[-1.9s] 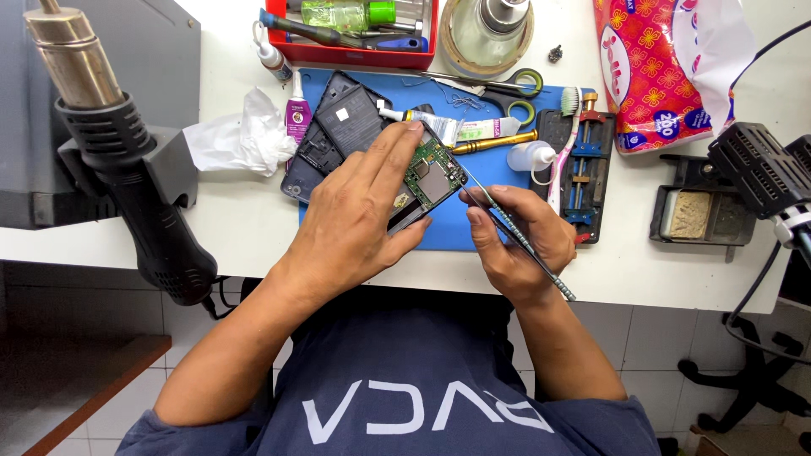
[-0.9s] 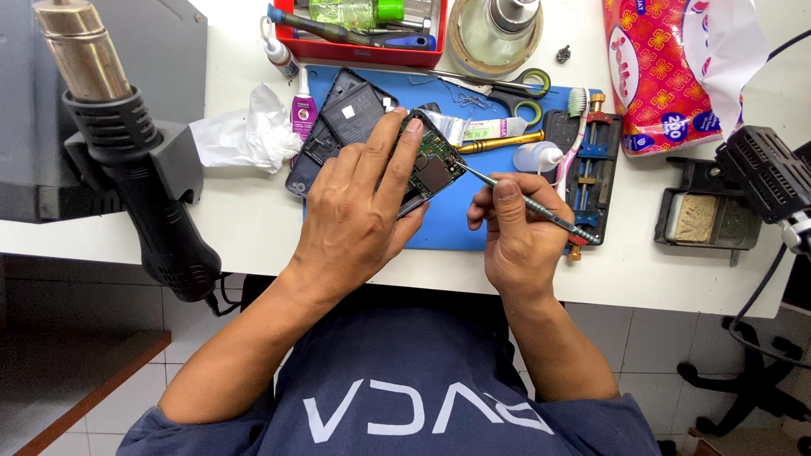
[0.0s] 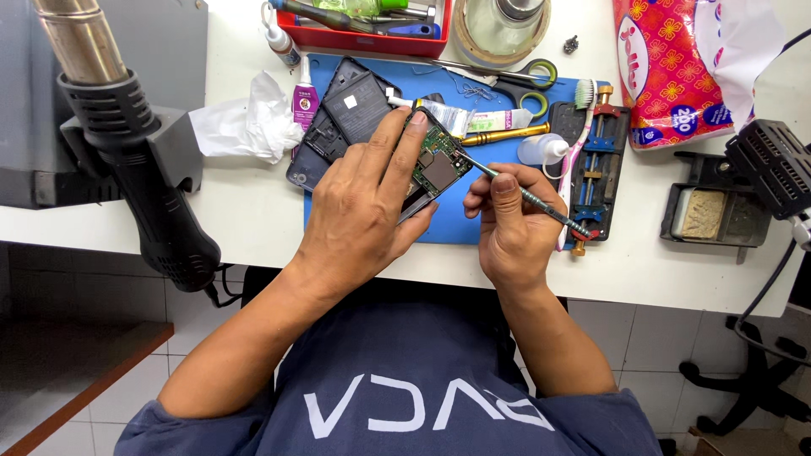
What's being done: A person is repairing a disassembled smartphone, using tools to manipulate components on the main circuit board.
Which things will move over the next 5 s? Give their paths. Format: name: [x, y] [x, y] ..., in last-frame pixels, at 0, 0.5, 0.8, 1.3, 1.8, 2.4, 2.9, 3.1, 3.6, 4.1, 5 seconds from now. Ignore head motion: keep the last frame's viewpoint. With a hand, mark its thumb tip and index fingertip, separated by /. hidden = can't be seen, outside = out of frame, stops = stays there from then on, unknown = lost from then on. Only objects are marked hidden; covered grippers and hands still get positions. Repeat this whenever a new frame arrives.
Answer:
opened smartphone with green circuit board: [423, 170] [425, 171] [423, 172] [422, 173] [412, 164] [410, 166] [411, 166] [411, 165] [411, 165] [410, 166] [397, 170]
slim green metal pry tool: [526, 194] [527, 195] [524, 197] [520, 207] [517, 213] [514, 216] [515, 216] [513, 216] [521, 210] [516, 212] [511, 236]
left hand: [431, 204]/[419, 119] [432, 204]/[422, 119] [432, 205]/[418, 120] [430, 205]/[425, 132] [428, 206]/[439, 163] [424, 208]/[441, 164] [427, 204]/[446, 161] [429, 206]/[446, 161] [426, 203]/[445, 159] [423, 203]/[443, 161] [408, 208]/[429, 167]
right hand: [503, 178]/[490, 171] [502, 178]/[490, 173] [499, 182]/[491, 172] [490, 188]/[491, 176] [483, 194]/[489, 180] [482, 197]/[487, 181] [482, 198]/[487, 182] [480, 197]/[486, 183] [491, 190]/[490, 179] [485, 189]/[487, 176] [475, 201]/[481, 191]

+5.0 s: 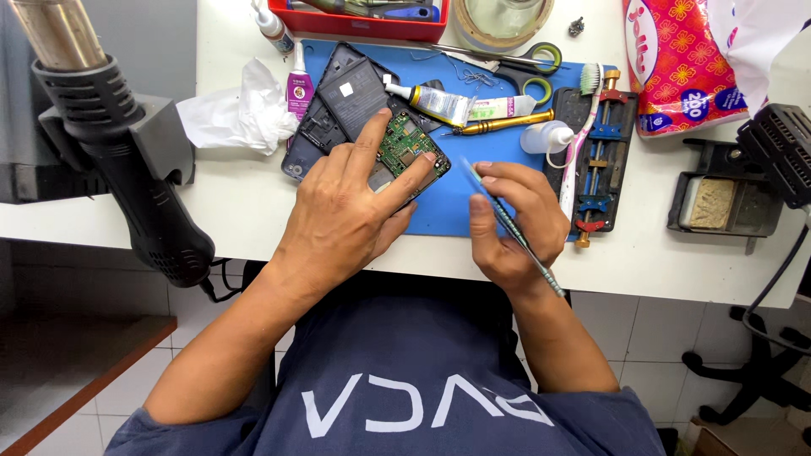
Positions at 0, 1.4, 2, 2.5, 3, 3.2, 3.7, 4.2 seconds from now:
opened smartphone with green circuit board: [394, 161] [396, 169] [406, 177] [440, 186] [452, 202] [451, 202] [467, 196] [462, 188]
slim green metal pry tool: [512, 228] [476, 207] [510, 219] [550, 218] [534, 209] [541, 213] [591, 225] [582, 219]
left hand: [406, 200]/[427, 157] [407, 209]/[433, 160] [417, 217]/[441, 175] [431, 209]/[452, 181] [436, 204]/[455, 178] [431, 219]/[458, 172] [439, 206]/[478, 169] [447, 228]/[454, 176]
right hand: [475, 192]/[481, 182] [471, 170]/[441, 162] [483, 178]/[472, 165] [515, 189]/[502, 162] [476, 175]/[475, 181] [484, 181]/[489, 170] [537, 194]/[539, 174] [538, 190]/[540, 165]

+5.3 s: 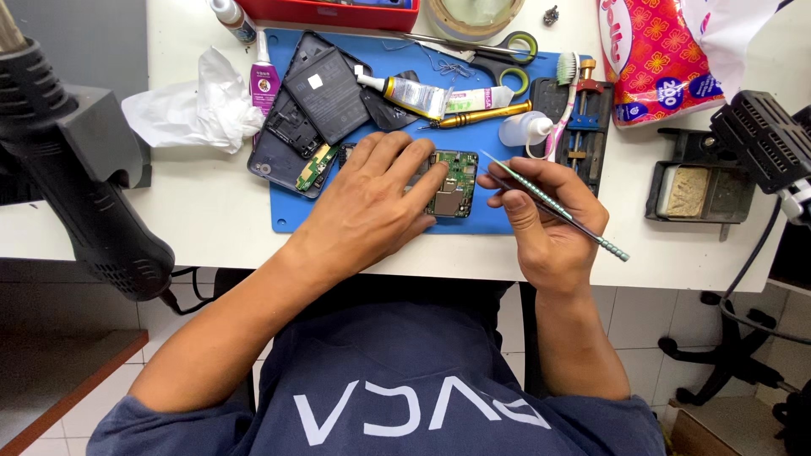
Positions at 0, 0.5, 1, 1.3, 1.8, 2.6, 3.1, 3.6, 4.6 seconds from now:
opened smartphone with green circuit board: [440, 189] [434, 194] [430, 194] [429, 195] [427, 198] [431, 191] [431, 194] stops
slim green metal pry tool: [554, 206] [516, 217] [514, 215] [518, 214] [531, 209] [535, 180] stops
left hand: [427, 212]/[439, 164] [422, 220]/[436, 169] [419, 224]/[433, 170] [419, 225]/[435, 171] [417, 222]/[429, 174] [417, 191]/[429, 170] [415, 203]/[428, 170] [412, 211]/[428, 169] [408, 207]/[423, 174]
right hand: [508, 195]/[515, 167] [471, 198]/[477, 180] [468, 203]/[476, 180] [468, 203]/[478, 178] [482, 209]/[493, 180] [508, 167]/[491, 166] [506, 173]/[490, 165] stops

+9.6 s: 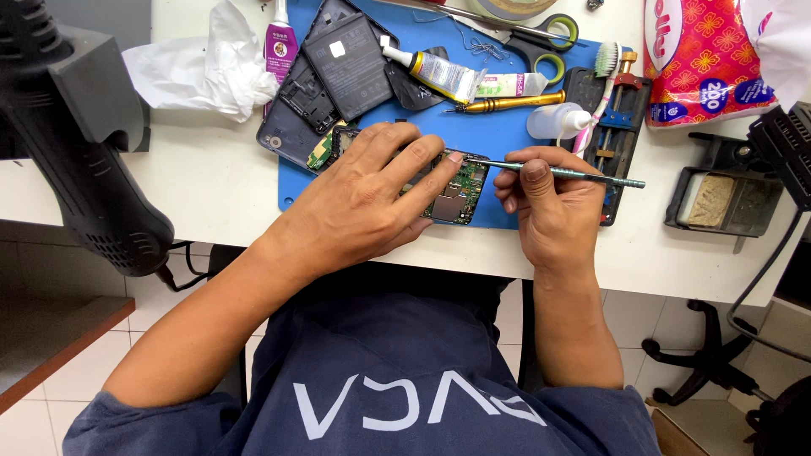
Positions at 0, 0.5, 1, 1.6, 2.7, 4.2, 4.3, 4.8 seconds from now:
slim green metal pry tool: [554, 171] [555, 173] [555, 178] [554, 187] [549, 192] [550, 183] [550, 182] [548, 188]
left hand: [424, 205]/[453, 159] [425, 213]/[452, 161] [418, 211]/[453, 162] [423, 213]/[445, 160] [420, 205]/[443, 175] [414, 184]/[449, 169] stops
right hand: [533, 162]/[512, 158] [529, 162]/[511, 161] [524, 166]/[508, 162] [511, 169]/[506, 166] stops

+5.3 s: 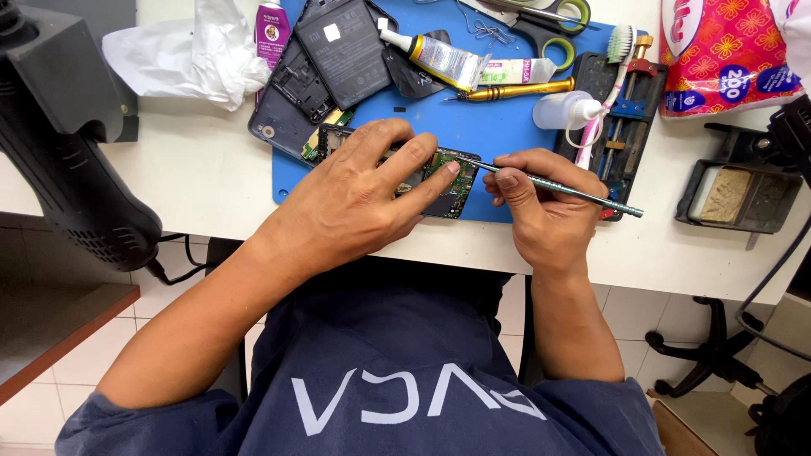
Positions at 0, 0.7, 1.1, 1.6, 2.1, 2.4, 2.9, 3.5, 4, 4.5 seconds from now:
opened smartphone with green circuit board: [436, 184] [435, 186] [436, 186] [434, 186] [434, 186] [433, 186] [433, 189] [430, 187] [435, 167] [440, 162]
slim green metal pry tool: [550, 185] [552, 185] [564, 192] [551, 196] [550, 190] [545, 205] [539, 205] [550, 206] [552, 190] [552, 186]
left hand: [414, 180]/[449, 165] [428, 192]/[451, 162] [421, 205]/[449, 167] [418, 213]/[442, 163] [417, 210]/[442, 163] [415, 210]/[439, 161] [420, 218]/[438, 165] [414, 218]/[434, 167] [419, 161]/[436, 158] [427, 162]/[444, 156]
right hand: [500, 167]/[500, 163] [501, 168]/[497, 162] [522, 172]/[515, 158] [499, 170]/[496, 170] [505, 168]/[500, 167] [487, 179]/[494, 169] [486, 196]/[495, 172] [496, 207]/[505, 171] [504, 180]/[509, 162] [506, 177]/[508, 160]

